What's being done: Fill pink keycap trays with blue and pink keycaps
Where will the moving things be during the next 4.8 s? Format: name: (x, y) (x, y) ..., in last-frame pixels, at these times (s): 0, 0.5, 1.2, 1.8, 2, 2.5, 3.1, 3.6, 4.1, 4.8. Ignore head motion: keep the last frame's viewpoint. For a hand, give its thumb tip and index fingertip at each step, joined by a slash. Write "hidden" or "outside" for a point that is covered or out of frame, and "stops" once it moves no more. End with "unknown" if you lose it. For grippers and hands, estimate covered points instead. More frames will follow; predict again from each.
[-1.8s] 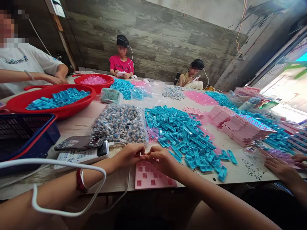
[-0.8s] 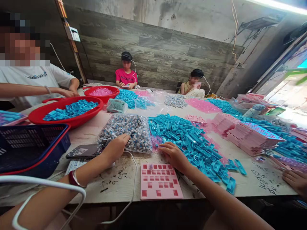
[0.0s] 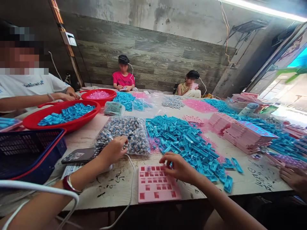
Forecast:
pink keycap tray: (158, 183) (152, 184) stops
left hand: (126, 147)/(127, 147) (148, 167)/(153, 163) (147, 169)/(150, 168) (148, 169)/(152, 164) (148, 169)/(152, 157) (147, 169)/(151, 159) (148, 170)/(152, 157) (147, 169)/(148, 163) (148, 169)/(146, 166) (147, 168)/(146, 169)
right hand: (166, 166)/(160, 165) (160, 168)/(154, 168) (160, 169)/(155, 168) (159, 169)/(157, 167) (157, 169)/(154, 168) (154, 168)/(151, 167) (153, 168)/(150, 167) (151, 170)/(148, 168) (149, 171)/(148, 171) (150, 170)/(149, 174)

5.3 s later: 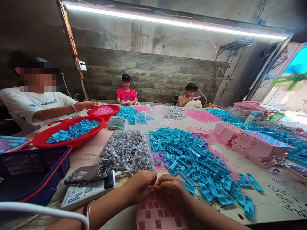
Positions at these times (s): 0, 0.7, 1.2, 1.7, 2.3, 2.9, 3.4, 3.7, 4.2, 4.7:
left hand: (154, 188)/(154, 188) (153, 188)/(153, 188) (126, 161)/(132, 162) (127, 163)/(129, 166) (157, 188)/(162, 185) (159, 190)/(164, 190) (157, 188)/(163, 189) (157, 189)/(161, 188) (155, 192)/(160, 184) (157, 190)/(160, 185)
right hand: (157, 190)/(156, 196) (155, 190)/(155, 197) (162, 170)/(157, 171) (161, 173)/(158, 170) (172, 184)/(167, 181) (172, 190)/(169, 190) (171, 189)/(168, 188) (172, 188)/(168, 188) (170, 186)/(164, 184) (163, 186)/(160, 185)

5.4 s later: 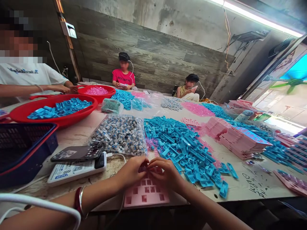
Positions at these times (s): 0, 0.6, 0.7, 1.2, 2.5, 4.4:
pink keycap tray: (146, 188) (146, 188) (146, 188) (146, 188) (144, 185) (141, 182)
left hand: (146, 172)/(150, 168) (148, 170)/(153, 164) (148, 170)/(153, 165) (148, 170)/(153, 162) (118, 146)/(124, 143) unknown
right hand: (150, 171)/(147, 171) (148, 171)/(149, 175) (148, 171)/(149, 175) (149, 170)/(148, 174) (156, 156)/(152, 155) (159, 185)/(156, 180)

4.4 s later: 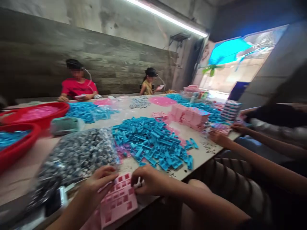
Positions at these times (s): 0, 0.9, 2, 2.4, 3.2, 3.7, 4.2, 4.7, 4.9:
right hand: (135, 192)/(131, 188) (134, 190)/(129, 189) (134, 189)/(129, 189) (131, 181)/(128, 180) (124, 182)/(121, 185) (122, 182)/(122, 187) (133, 161)/(124, 159) (132, 161)/(128, 162) (133, 159)/(126, 159)

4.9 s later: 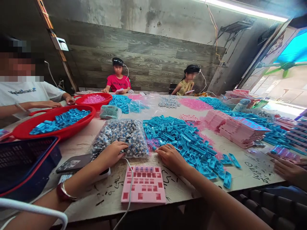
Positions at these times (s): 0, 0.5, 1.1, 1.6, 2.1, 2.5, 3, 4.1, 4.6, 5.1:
pink keycap tray: (143, 184) (143, 184) (143, 183) (152, 178) (155, 177) stops
left hand: (123, 152)/(130, 148) (126, 150)/(134, 144) (126, 150)/(133, 147) (128, 148)/(131, 147) (139, 165)/(141, 163) (139, 170)/(142, 168) (139, 170)/(141, 172) (139, 173)/(140, 170) (141, 172)/(141, 168) (142, 172)/(143, 169)
right hand: (161, 154)/(155, 152) (163, 157)/(155, 154) (153, 188)/(146, 188) (163, 179)/(154, 181) (161, 176)/(157, 176) (158, 180)/(153, 177) (159, 180)/(153, 180) (142, 172)/(137, 171) (140, 173)/(139, 175) (139, 172)/(140, 177)

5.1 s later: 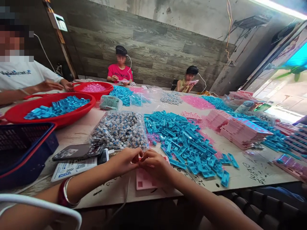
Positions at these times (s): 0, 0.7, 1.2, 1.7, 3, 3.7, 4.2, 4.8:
left hand: (141, 165)/(142, 162) (141, 165)/(141, 162) (124, 141)/(130, 140) (128, 138)/(134, 135) (145, 164)/(147, 161) (145, 168)/(144, 165) (143, 166)/(144, 164) (144, 164)/(144, 163)
right hand: (139, 166)/(139, 170) (139, 165)/(139, 171) (159, 146)/(149, 142) (156, 144)/(150, 142) (166, 165)/(163, 165) (163, 174)/(157, 174) stops

